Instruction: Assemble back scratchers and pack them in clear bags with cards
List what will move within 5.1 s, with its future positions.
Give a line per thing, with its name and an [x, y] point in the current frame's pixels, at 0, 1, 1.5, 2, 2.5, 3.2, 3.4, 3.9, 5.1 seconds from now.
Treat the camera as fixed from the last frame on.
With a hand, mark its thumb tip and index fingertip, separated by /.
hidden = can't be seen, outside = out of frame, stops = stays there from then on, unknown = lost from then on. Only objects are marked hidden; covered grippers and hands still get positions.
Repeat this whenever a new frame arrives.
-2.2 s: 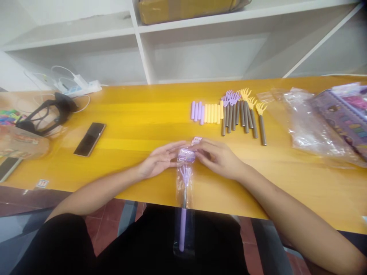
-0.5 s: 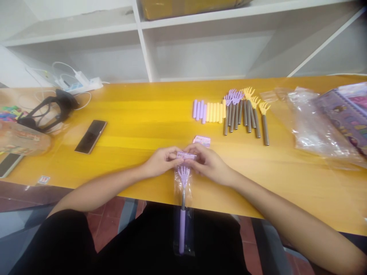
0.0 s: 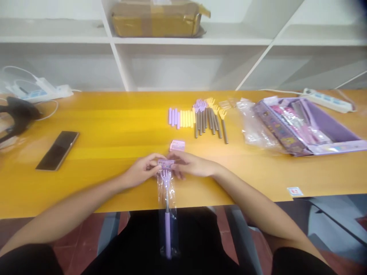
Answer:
purple back scratcher in clear bag with card: [167, 205] [270, 138] [302, 117] hidden hidden hidden hidden hidden hidden
purple handle sleeve: [170, 116] [170, 116] [170, 116] [170, 116] [170, 116] [170, 116] [170, 116] [167, 117] [157, 115]
left hand: [163, 167]/[166, 161] [150, 149]/[153, 144] [137, 123]/[137, 123] [136, 123]/[137, 123] [136, 121]/[138, 122] [140, 121]/[136, 120] [139, 120]/[136, 119] [169, 118]/[167, 116] [157, 118]/[158, 116]

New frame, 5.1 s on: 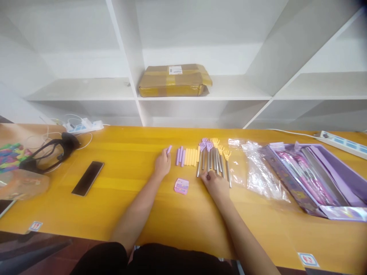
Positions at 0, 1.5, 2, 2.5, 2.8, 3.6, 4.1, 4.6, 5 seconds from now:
purple handle sleeve: [169, 151] [181, 193] [176, 186] [175, 183] [178, 184] [175, 183] [178, 187] stops
purple claw with telescopic metal rod: [204, 157] [194, 183] [210, 176] [214, 172] [215, 173] [211, 173] [212, 182] [208, 183] [201, 187]
left hand: [169, 154]/[169, 151] [194, 190]/[196, 188] [178, 186]/[182, 180] [180, 185]/[184, 179] [182, 187]/[185, 180] [180, 184]/[183, 179] [181, 190]/[186, 186] [181, 191]/[187, 186] [181, 193]/[187, 187]
right hand: [206, 172]/[209, 179] [190, 181]/[193, 184] [225, 164]/[220, 169] [232, 163]/[225, 169] [231, 163]/[226, 169] [232, 163]/[217, 165] [226, 165]/[221, 168] [218, 171]/[216, 171] [207, 176]/[204, 176]

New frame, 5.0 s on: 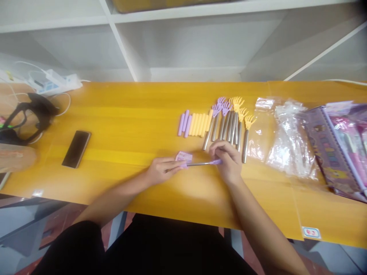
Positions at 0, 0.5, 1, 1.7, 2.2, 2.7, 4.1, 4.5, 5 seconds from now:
purple handle sleeve: [176, 166] [175, 166] [173, 164] [155, 149] [125, 149] [126, 150] [119, 150] [171, 144] [161, 142]
purple claw with telescopic metal rod: [205, 163] [199, 164] [196, 164] [198, 156] [213, 165] [216, 166] [208, 161] [194, 143] [186, 140]
left hand: [180, 169]/[187, 162] [180, 169]/[187, 164] [179, 167]/[179, 164] [157, 144]/[156, 150] [128, 145]/[129, 149] [129, 144]/[130, 149] [122, 144]/[121, 152] [170, 144]/[171, 147] [162, 141]/[161, 146]
right hand: [215, 150]/[211, 151] [203, 153]/[199, 153] [202, 159]/[202, 163] [228, 159]/[227, 164] [283, 175]/[281, 177] [283, 174]/[284, 180] [288, 162]/[290, 170] [201, 144]/[202, 141] [201, 144]/[200, 139]

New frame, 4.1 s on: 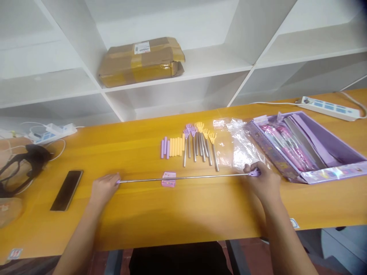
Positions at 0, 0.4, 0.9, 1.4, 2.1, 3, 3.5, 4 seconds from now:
purple handle sleeve: [112, 183] [157, 168] [149, 168] [149, 169] [152, 165] [126, 181] [125, 178] [157, 173]
purple claw with telescopic metal rod: [189, 177] [176, 165] [168, 163] [169, 164] [171, 162] [197, 172] [195, 171] [187, 165]
left hand: [114, 176]/[113, 184] [156, 169]/[158, 172] [149, 168]/[150, 172] [151, 169]/[150, 173] [158, 164]/[159, 165] [128, 180]/[132, 177] [129, 179]/[132, 175] [158, 175]/[160, 174]
right hand: [247, 166]/[253, 172] [181, 164]/[181, 161] [179, 164]/[178, 160] [177, 166]/[177, 160] [178, 164]/[173, 160] [253, 171]/[248, 168] [244, 166]/[247, 177] unknown

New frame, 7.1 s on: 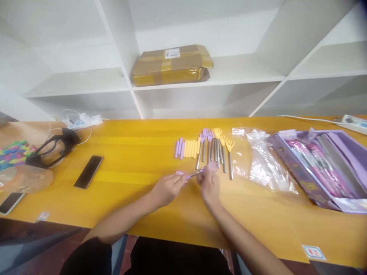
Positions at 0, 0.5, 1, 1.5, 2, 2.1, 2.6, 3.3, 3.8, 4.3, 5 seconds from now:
purple handle sleeve: [182, 179] [176, 185] [178, 185] [176, 183] [171, 174] [171, 174] [177, 179] [202, 185] [194, 186] [192, 184] [189, 184]
purple claw with telescopic metal rod: [203, 170] [198, 182] [199, 182] [198, 177] [180, 160] [179, 159] [188, 166] [187, 179] [180, 179] [178, 176] [168, 170]
clear plastic bag: [241, 154] [241, 154] [241, 154] [249, 156] [231, 142] [203, 146] [164, 163] [142, 157] [145, 157] [153, 158] [145, 159]
left hand: [175, 181]/[184, 176] [181, 188]/[184, 186] [182, 187]/[186, 185] [181, 184]/[185, 184] [175, 177]/[182, 176] [175, 179]/[182, 176] [182, 187]/[179, 191] [160, 162]/[161, 165] [164, 165]/[166, 168] [175, 175]/[174, 173] [167, 169]/[166, 169]

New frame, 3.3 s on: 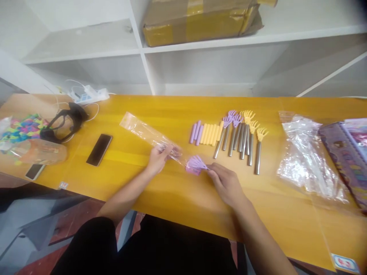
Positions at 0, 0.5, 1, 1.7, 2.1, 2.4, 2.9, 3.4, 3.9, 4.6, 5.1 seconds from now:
purple handle sleeve: [221, 176] [210, 175] [207, 171] [204, 172] [199, 175] [196, 174] [192, 171] [186, 161] [192, 169] [198, 171] [200, 180]
purple claw with telescopic metal rod: [204, 167] [194, 165] [191, 161] [181, 154] [177, 153] [174, 153] [179, 148] [175, 137] [187, 143] [196, 145] [196, 150]
clear plastic bag: [153, 138] [157, 139] [165, 140] [156, 141] [169, 149] [173, 154] [180, 155] [177, 148] [188, 153] [196, 152] [196, 158]
left hand: [173, 146]/[173, 149] [177, 149]/[179, 152] [190, 160]/[187, 157] [180, 154]/[179, 153] [189, 165]/[189, 164] [194, 169]/[195, 169] [200, 182]/[201, 176] [188, 163]/[190, 158] [197, 176]/[200, 167] [202, 189]/[203, 181] [201, 191]/[205, 186]
right hand: [210, 170]/[202, 172] [201, 170]/[196, 171] [200, 166]/[202, 155] [215, 180]/[213, 178] [203, 184]/[207, 185] [206, 185]/[203, 183] [200, 184]/[204, 176] [198, 190]/[195, 184] [199, 190]/[197, 188] [202, 184]/[210, 176] [203, 187]/[203, 195]

